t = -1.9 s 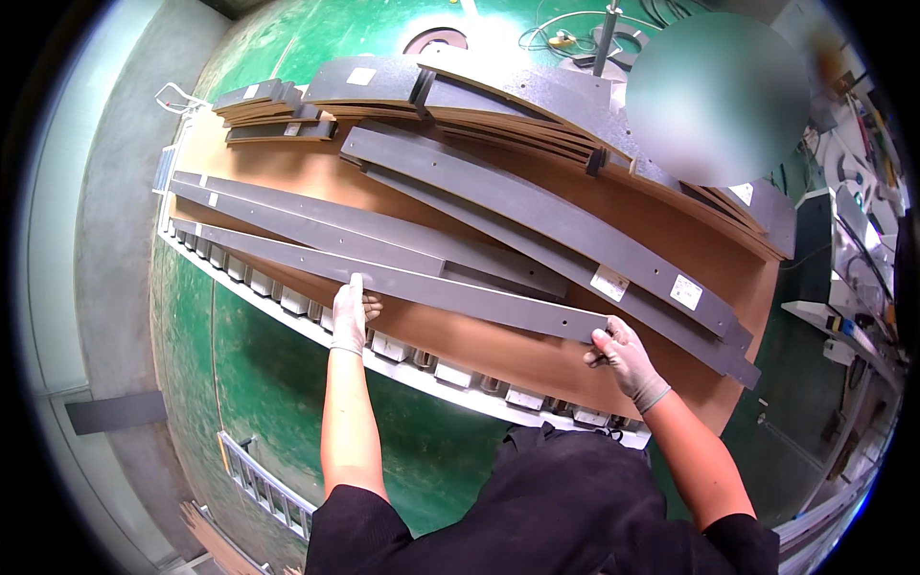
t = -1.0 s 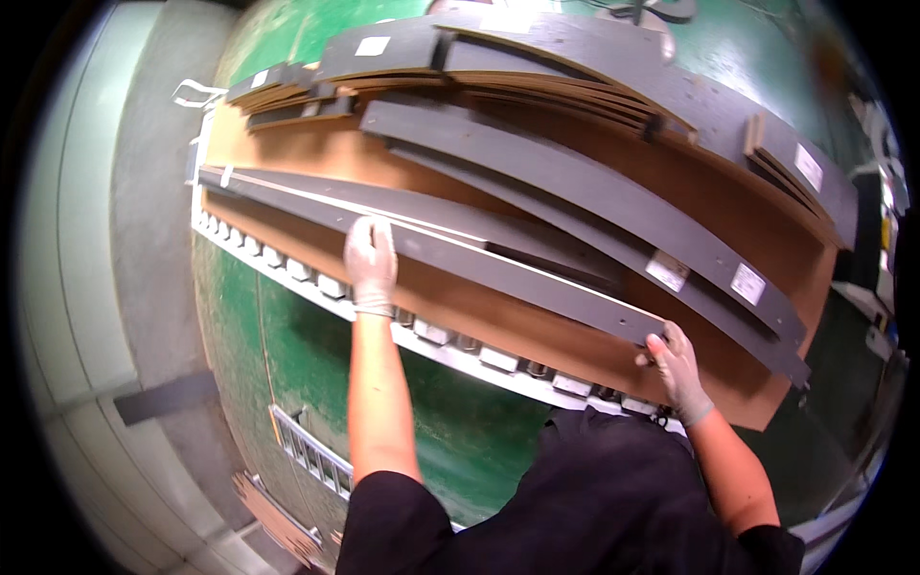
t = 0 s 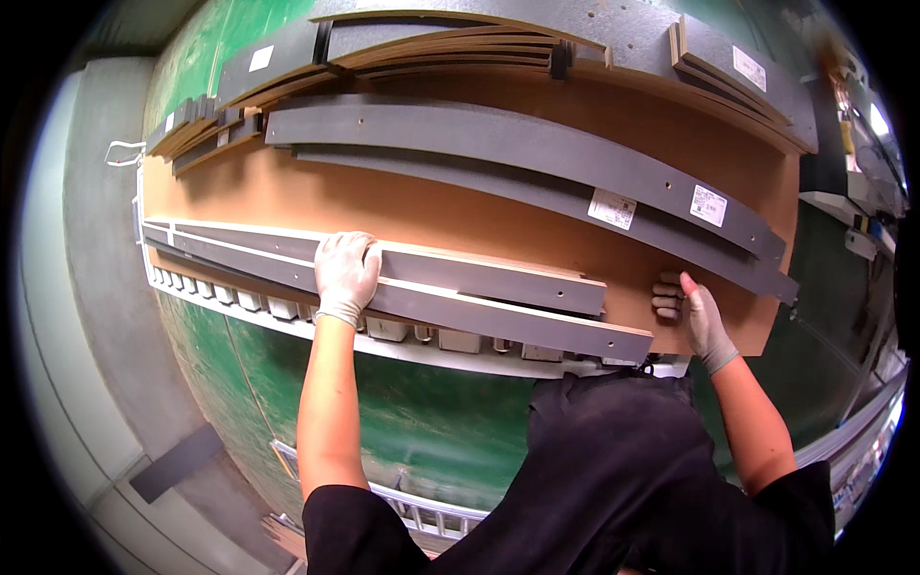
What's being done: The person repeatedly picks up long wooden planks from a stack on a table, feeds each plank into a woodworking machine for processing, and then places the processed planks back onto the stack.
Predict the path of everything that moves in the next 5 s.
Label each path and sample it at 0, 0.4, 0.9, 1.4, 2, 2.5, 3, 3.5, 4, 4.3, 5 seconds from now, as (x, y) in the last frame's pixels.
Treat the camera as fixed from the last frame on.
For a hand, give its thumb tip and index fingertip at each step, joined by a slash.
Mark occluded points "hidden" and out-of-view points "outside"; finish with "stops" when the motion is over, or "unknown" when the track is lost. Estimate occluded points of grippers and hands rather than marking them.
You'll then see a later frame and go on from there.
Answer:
long dark grey plank with white label: (377, 295) (379, 348) (518, 370) (673, 385) (828, 330) (815, 329) (823, 356) hidden (879, 381) (849, 377) hidden
long dark grey plank: (395, 264) (367, 268) (446, 274) (576, 282) (692, 243) (698, 233) stops
left hand: (375, 248)/(371, 240) (353, 279)/(346, 272) (418, 298)/(433, 283) (632, 337)/(637, 337) (728, 275)/(718, 270) (730, 288)/(716, 276) (752, 308)/(759, 289) (818, 342)/(823, 315) (867, 293)/(865, 301) (857, 352)/(850, 358) (869, 299)/(865, 287)
right hand: (680, 276)/(663, 278) (539, 302)/(541, 258) (581, 296)/(573, 278) (736, 327)/(730, 312) (797, 268)/(794, 261) (797, 299)/(804, 273) (830, 343)/(837, 322) (858, 398)/(869, 384) (787, 491)/(799, 482) (734, 526)/(741, 522) (845, 393)/(849, 388)

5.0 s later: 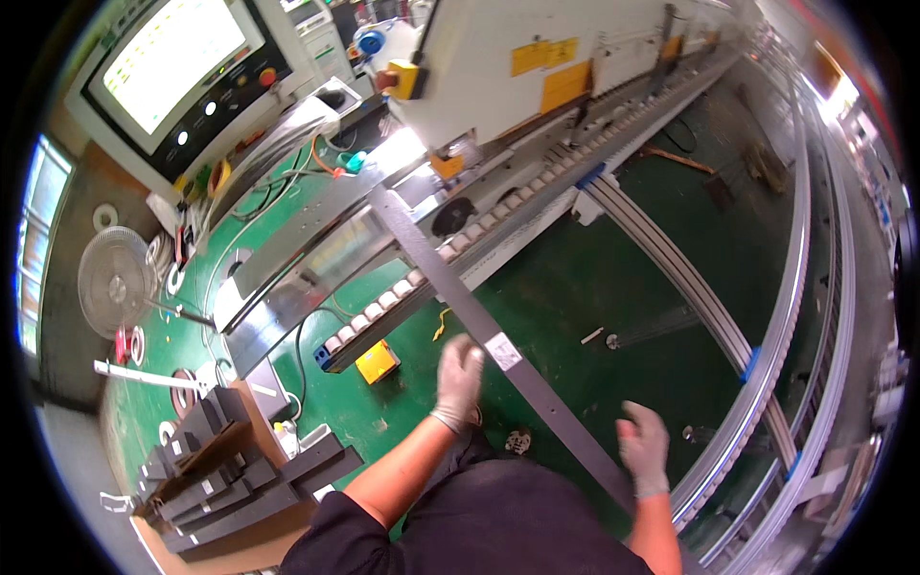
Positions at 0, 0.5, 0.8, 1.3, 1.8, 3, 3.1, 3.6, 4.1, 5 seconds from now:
long dark grey plank with white label: (553, 410) (530, 346) (547, 355) (573, 357) (603, 311) (797, 158) stops
long dark grey plank with white label: hidden hidden hidden hidden hidden (222, 524) (222, 524) (222, 527) (273, 541) (520, 466)
left hand: (477, 351)/(470, 343) (423, 240)/(428, 252) (432, 236)/(438, 252) (449, 221)/(455, 244) (492, 174)/(509, 189) (325, 460)/(322, 470) (316, 490)/(324, 494) (306, 496)/(316, 498) (445, 432)/(453, 425) (435, 421)/(449, 405)
right hand: (622, 429)/(630, 411) (540, 373)/(556, 386) (553, 370)/(572, 387) (585, 348)/(598, 365) (618, 287)/(627, 306) (418, 301)/(408, 277) (409, 305)/(399, 282) (404, 299)/(405, 276) (430, 416)/(408, 388) (708, 352)/(717, 355)

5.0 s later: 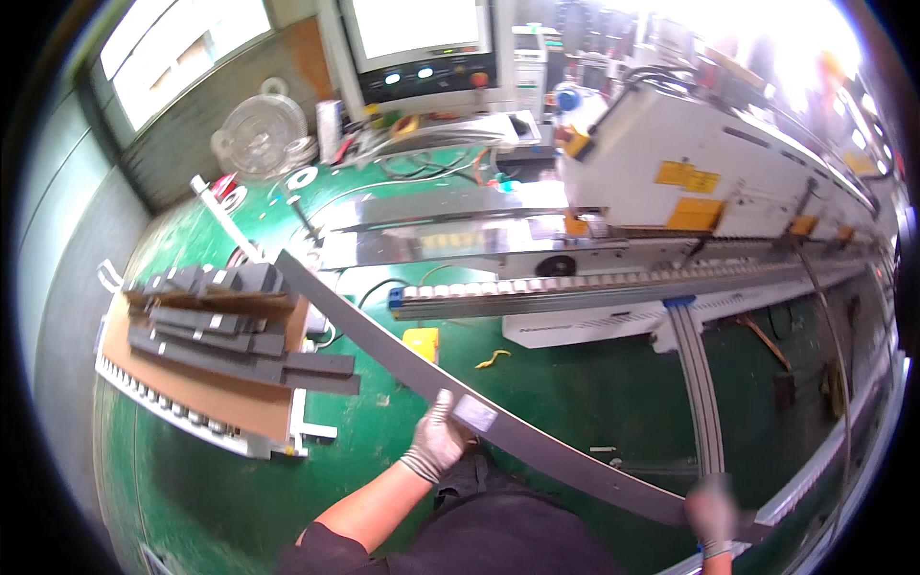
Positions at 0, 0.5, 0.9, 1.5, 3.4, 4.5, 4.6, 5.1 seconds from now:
long dark grey plank with white label: (496, 427) (611, 454) (591, 411) (538, 296) (713, 299) hidden hidden hidden
long dark grey plank with white label: hidden hidden hidden hidden hidden (204, 371) (211, 365) (273, 379)
left hand: (447, 393)/(466, 392) (576, 471)/(579, 480) (553, 408)/(552, 419) (534, 280)/(535, 282) (649, 286)/(642, 283) (282, 389)/(289, 404) (284, 392)/(292, 403) (432, 399)/(444, 401)
right hand: (690, 498)/(695, 509) (600, 564)/outside (580, 506)/(586, 517) (581, 403)/(580, 423) (705, 356)/(714, 360) (505, 282)/(519, 288) (510, 282)/(524, 289) (450, 384)/(454, 374)

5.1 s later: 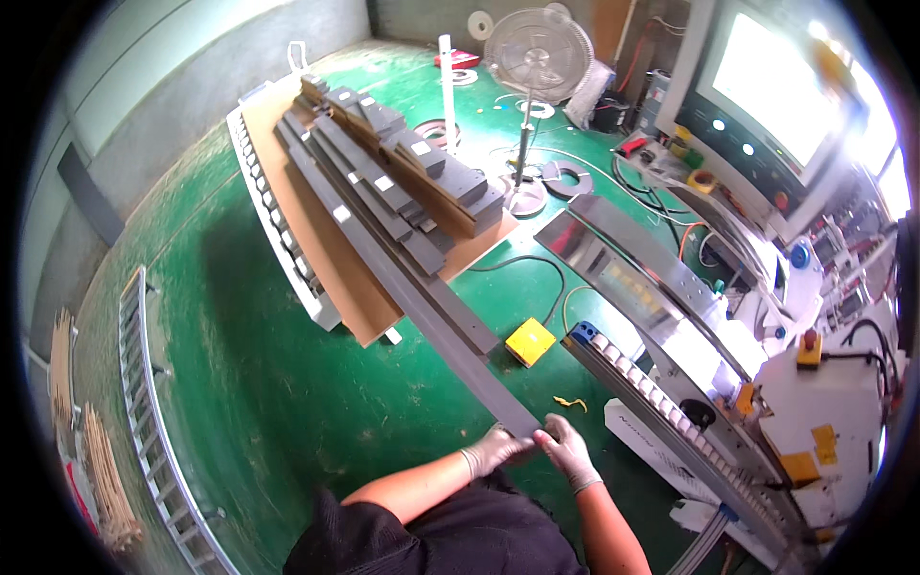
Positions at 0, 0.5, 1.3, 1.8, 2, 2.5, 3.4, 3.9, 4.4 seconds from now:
long dark grey plank with white label: (395, 287) (492, 458) (564, 542) outside outside (646, 507) (704, 490) (738, 522) outside
left hand: (521, 430)/(525, 435) (428, 356)/(442, 358) (590, 533)/(588, 540) (554, 558)/(539, 565) (570, 545)/(558, 551) (673, 399)/(667, 398) (704, 418)/(686, 429) (731, 441)/(722, 455) (714, 474)/(716, 470)
right hand: (547, 432)/(555, 423) outside outside outside outside (606, 528)/(587, 538) (622, 552)/(602, 566) (653, 566)/outside (705, 560)/(704, 564)

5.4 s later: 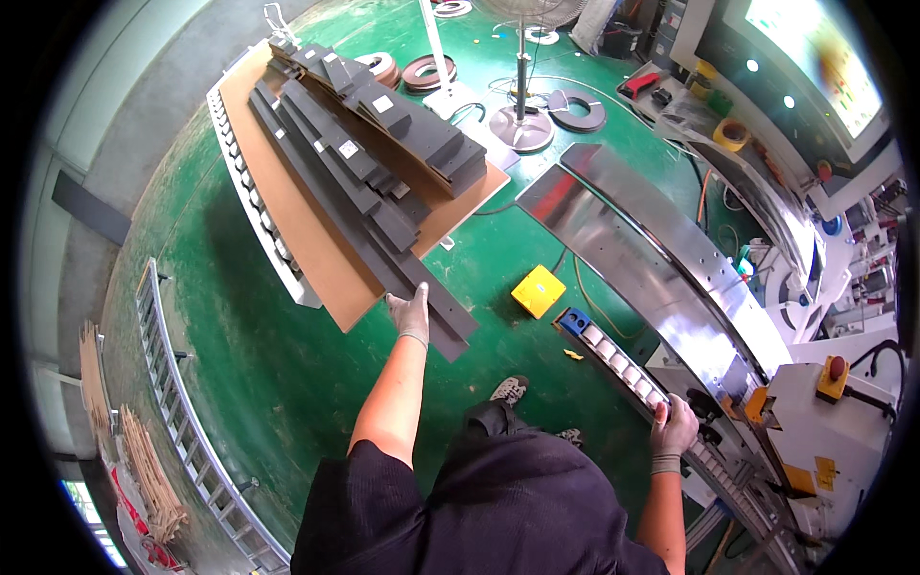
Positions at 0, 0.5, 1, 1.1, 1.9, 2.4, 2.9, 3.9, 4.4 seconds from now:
long dark grey plank with white label: (338, 216) (322, 213) (311, 226) (312, 227) (380, 324) (458, 503) outside (571, 562) (625, 505)
left hand: (419, 286)/(385, 297) (412, 295)/(418, 303) (412, 313)/(376, 315) (409, 316)/(388, 320) (442, 378)/(462, 380) (461, 450)/(483, 455) (560, 461)/(580, 468) (603, 485)/(597, 483) (679, 396)/(681, 383)
right hand: (661, 399)/(671, 396) (668, 394)/(673, 396) (672, 393)/(674, 396) (676, 395)/(679, 393) (553, 488)/(560, 493) outside outside outside (593, 528)/(578, 527)

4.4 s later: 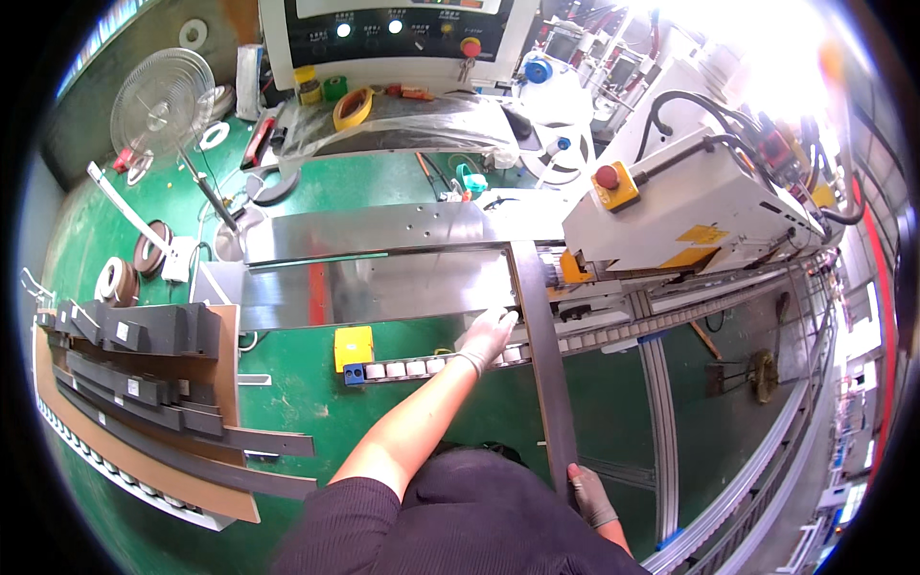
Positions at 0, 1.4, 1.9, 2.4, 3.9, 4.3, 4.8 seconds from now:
long dark grey plank with white label: (561, 438) (600, 442) (654, 422) (801, 441) stops
long dark grey plank with white label: (172, 454) hidden hidden hidden (322, 507) (411, 491) (528, 510)
left hand: (514, 327)/(507, 316) (584, 307)/(581, 322) (631, 297)/(624, 314) (545, 361)/(533, 338) (295, 494)/(319, 473) (263, 497)/(276, 472) (475, 481)/(501, 482)
right hand: (571, 466)/(564, 473) (617, 463)/(615, 475) (663, 423)/(659, 433) (585, 364)/(590, 346) (552, 500)/(528, 474) (662, 486)/(666, 471) outside/(655, 558)

